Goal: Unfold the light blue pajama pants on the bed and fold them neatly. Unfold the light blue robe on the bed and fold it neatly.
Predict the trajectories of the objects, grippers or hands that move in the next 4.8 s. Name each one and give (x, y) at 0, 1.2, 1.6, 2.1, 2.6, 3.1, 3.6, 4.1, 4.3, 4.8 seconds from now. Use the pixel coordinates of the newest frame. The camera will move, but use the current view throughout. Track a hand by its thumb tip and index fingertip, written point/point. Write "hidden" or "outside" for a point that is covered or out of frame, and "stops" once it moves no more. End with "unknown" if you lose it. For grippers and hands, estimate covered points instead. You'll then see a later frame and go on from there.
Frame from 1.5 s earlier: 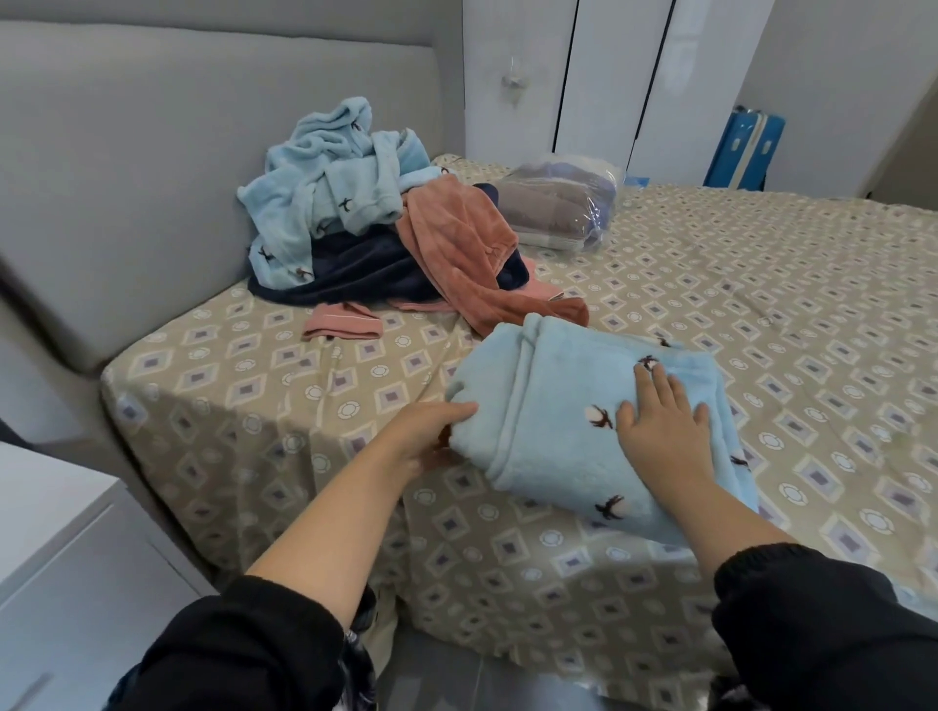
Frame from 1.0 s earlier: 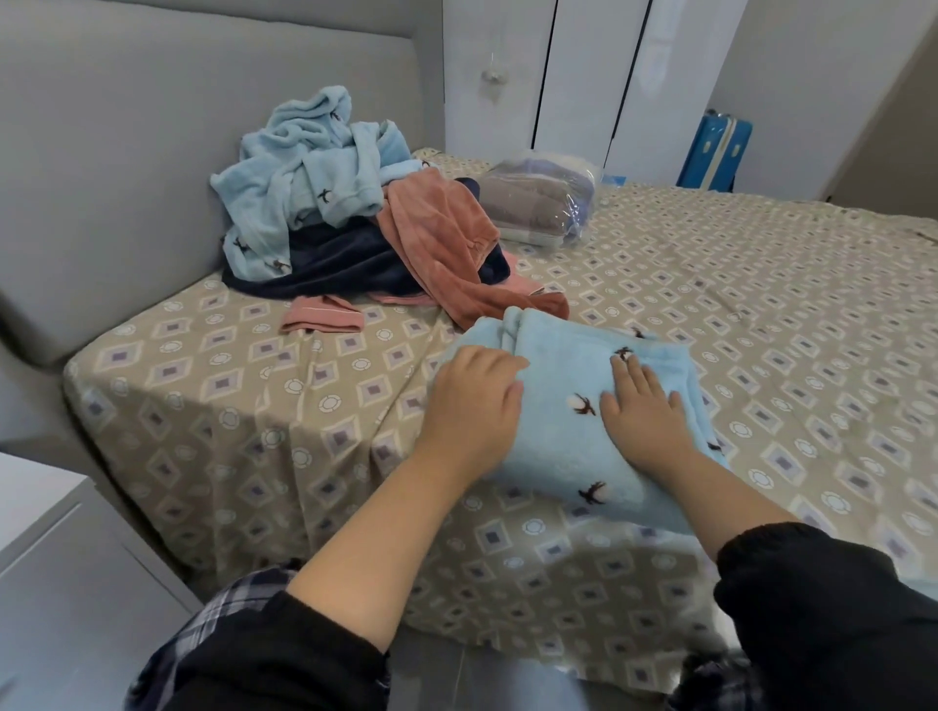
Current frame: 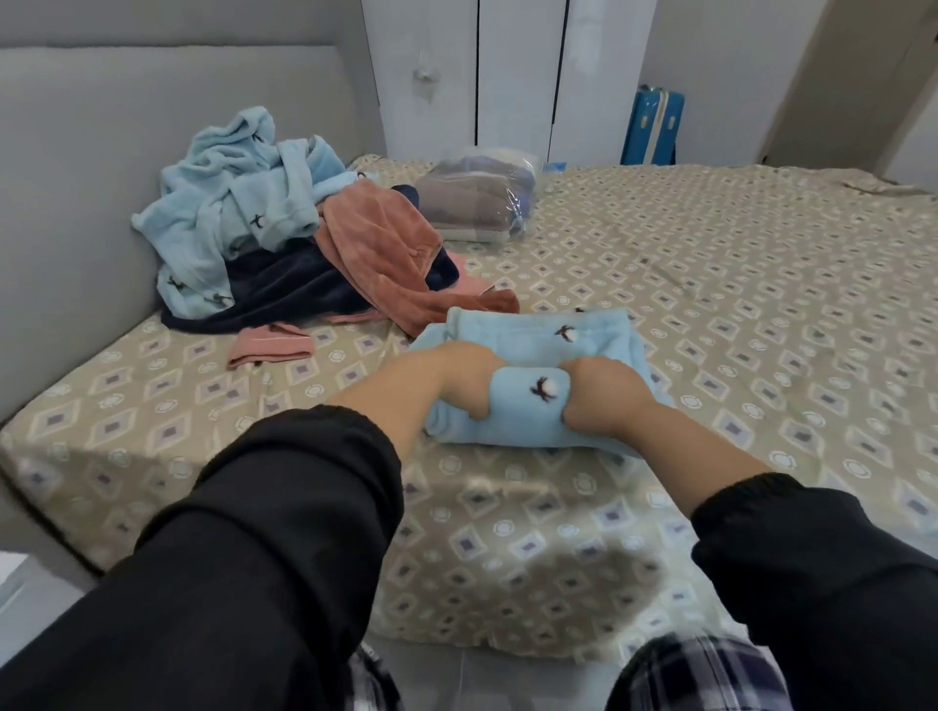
light blue pajama pants: (531, 381) (754, 160) outside outside outside outside outside outside outside hidden
left hand: (480, 412)/(488, 396) (722, 26)/(718, 43) outside outside outside outside outside outside outside outside
right hand: (565, 400)/(563, 391) (885, 47)/(910, 18) outside outside outside outside outside outside outside outside

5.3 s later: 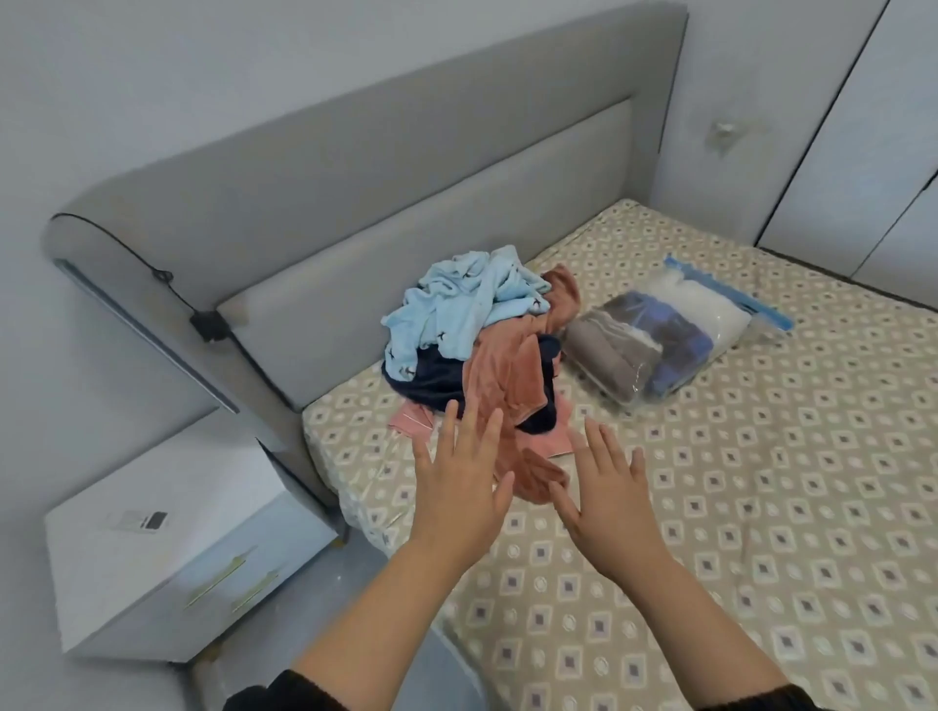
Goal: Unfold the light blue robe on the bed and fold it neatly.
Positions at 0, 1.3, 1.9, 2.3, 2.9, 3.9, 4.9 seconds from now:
light blue fleece robe: (459, 301) (459, 301) (451, 266) (431, 254) (419, 307) (453, 511) (487, 526)
left hand: (506, 474)/(490, 425) (458, 277)/(454, 250) (440, 263)/(447, 267) (404, 242)/(412, 241) (446, 315)/(451, 287) (530, 429)/(542, 304) (478, 357)/(432, 255)
right hand: (556, 478)/(574, 421) (467, 282)/(484, 251) (457, 283)/(481, 240) (441, 256)/(438, 258) (477, 260)/(470, 270) (567, 354)/(592, 362) (562, 359)/(559, 381)

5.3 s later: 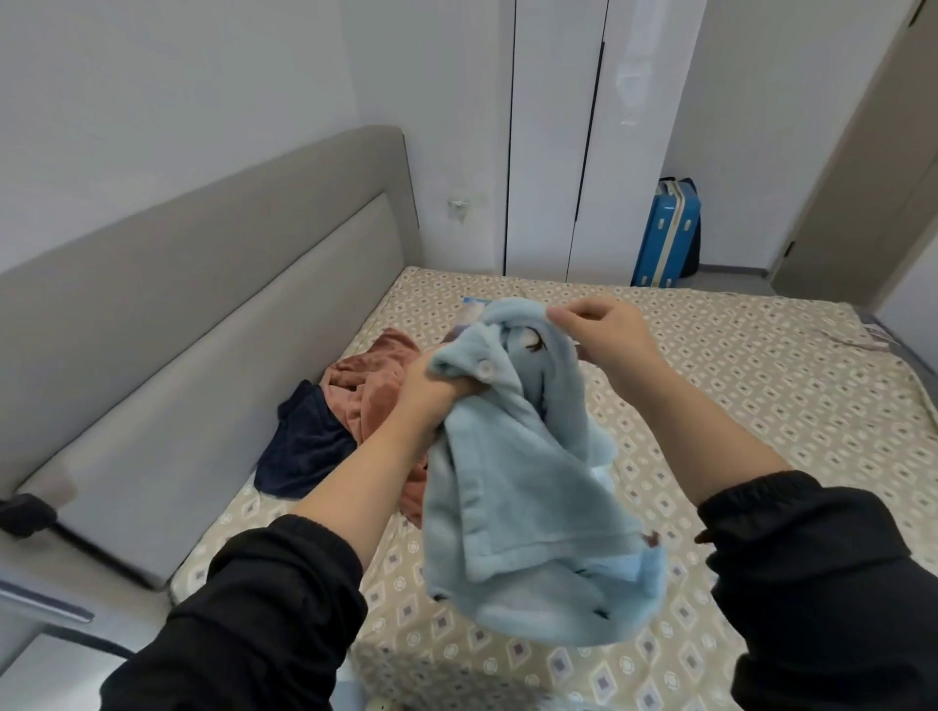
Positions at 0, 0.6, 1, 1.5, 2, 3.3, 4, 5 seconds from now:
light blue fleece robe: (528, 484) (481, 456) (487, 510) (492, 520) (494, 533) (478, 670) (472, 680) (508, 633)
left hand: (497, 372)/(485, 361) (386, 355)/(381, 336) (444, 479)/(437, 427) (476, 564)/(480, 529) (476, 555)/(482, 540) (486, 652)/(491, 604) (466, 664)/(471, 660) (502, 603)/(497, 552)
right hand: (545, 309)/(548, 317) (567, 350)/(574, 355) (530, 450)/(561, 430) (501, 566)/(519, 551) (517, 558)/(519, 556) (547, 680)/(552, 684) (479, 531)/(495, 490) (580, 586)/(595, 595)

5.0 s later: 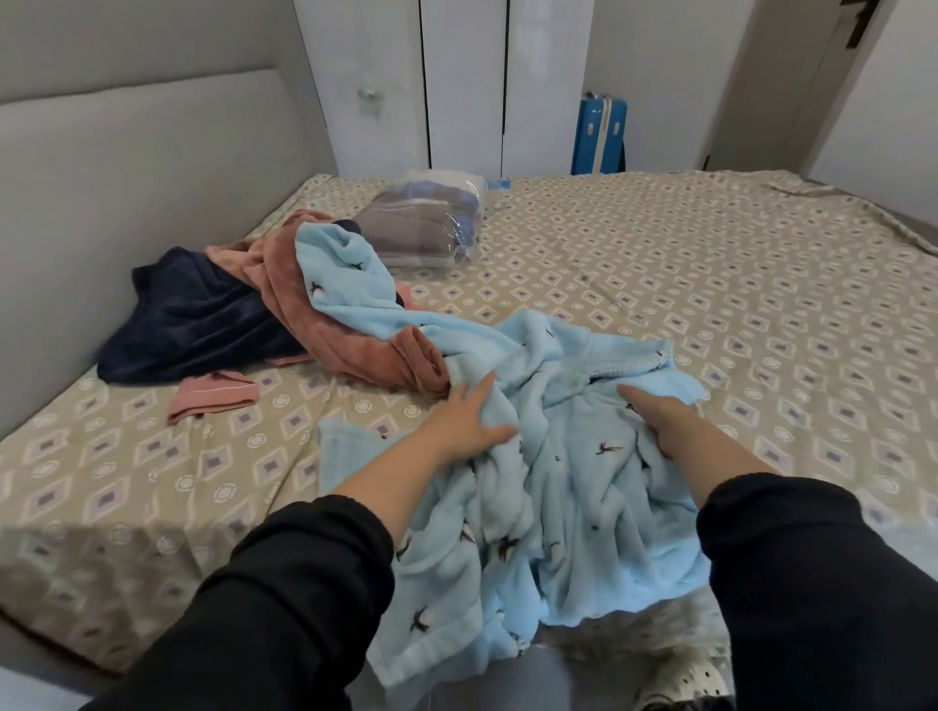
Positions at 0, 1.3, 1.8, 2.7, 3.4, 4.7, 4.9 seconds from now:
light blue fleece robe: (528, 462) (522, 464) (508, 363) (516, 434) (518, 441) (527, 427) (520, 429)
left hand: (510, 430)/(489, 373) (484, 352)/(466, 353) (440, 224)/(416, 205) (564, 467)/(557, 415) (564, 462)/(542, 416) (563, 464)/(550, 420) (649, 466)/(634, 419)
right hand: (615, 387)/(631, 407) (622, 352)/(629, 355) (556, 231)/(561, 208) (719, 449)/(687, 431) (663, 479)/(664, 474) (729, 435)/(811, 425) (753, 467)/(798, 420)

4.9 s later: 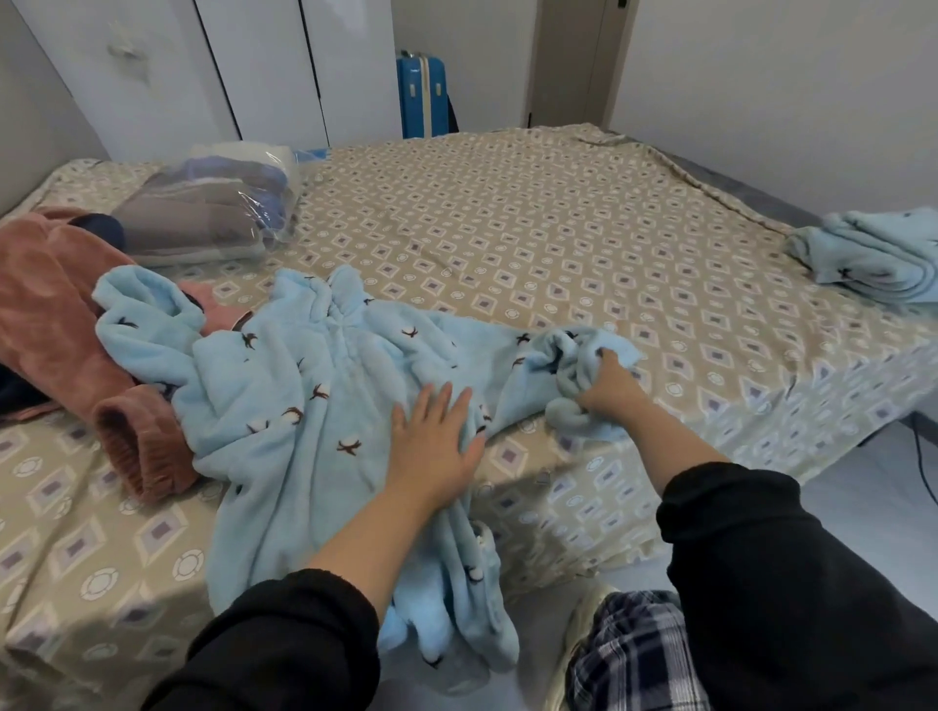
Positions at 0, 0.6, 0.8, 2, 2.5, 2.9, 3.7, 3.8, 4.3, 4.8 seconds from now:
light blue fleece robe: (344, 425) (351, 428) (352, 429) (363, 434) (366, 432) (367, 436) (369, 439) (365, 449) (353, 494) (352, 487)
left hand: (479, 428)/(463, 384) (483, 458)/(495, 426) (483, 451)/(490, 422) (541, 450)/(545, 425) (540, 450)/(545, 424) (540, 450)/(540, 421) (513, 459)/(506, 414) (478, 481)/(479, 432) (300, 600)/(328, 521) (293, 537)/(305, 529)
right hand: (575, 402)/(605, 350) (693, 407)/(696, 379) (616, 404)/(613, 374) (733, 413)/(727, 443) (774, 421)/(823, 430) (605, 389)/(603, 364) (573, 418)/(583, 387) (549, 439)/(561, 403) (457, 479)/(476, 508) (475, 475)/(486, 488)

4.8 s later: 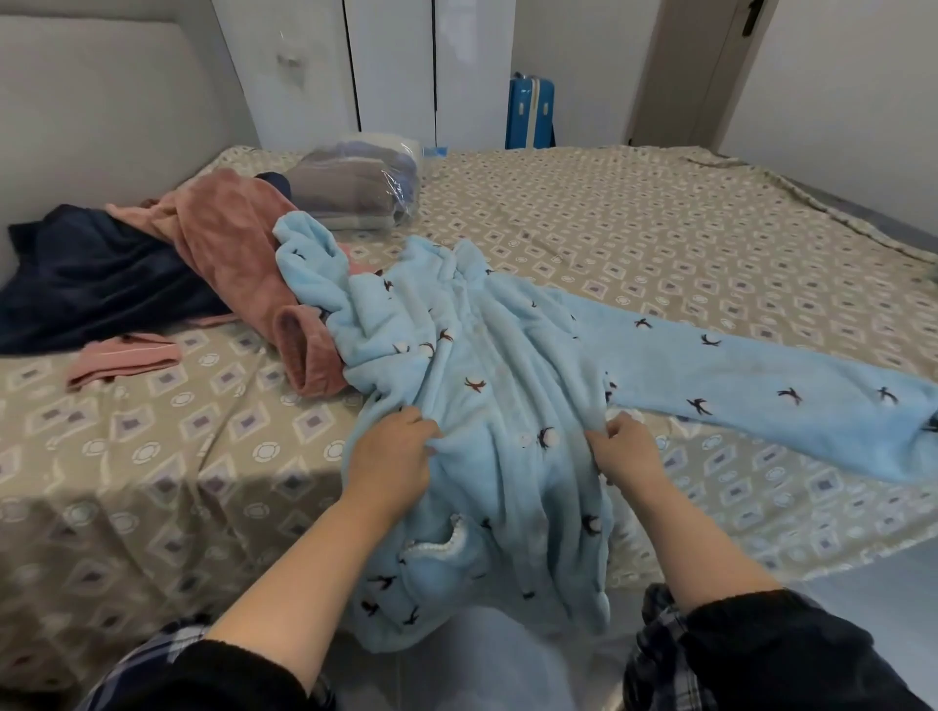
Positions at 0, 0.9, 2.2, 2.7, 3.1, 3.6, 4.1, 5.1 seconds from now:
light blue fleece robe: (476, 418) (496, 430) (479, 401) (479, 404) (472, 400) (483, 396) (496, 391) (482, 396)
left hand: (421, 450)/(431, 446) (467, 445)/(474, 436) (579, 402)/(560, 360) (562, 406)/(561, 360) (659, 402)/(632, 354) (661, 416)/(664, 383) (659, 415)/(661, 378) (652, 424)/(651, 390)
right hand: (589, 430)/(603, 440) (653, 434)/(677, 450) (640, 328)/(654, 299) (689, 352)/(694, 351) (764, 410)/(764, 371) (880, 430)/(885, 450) outside (834, 338)/(844, 312)

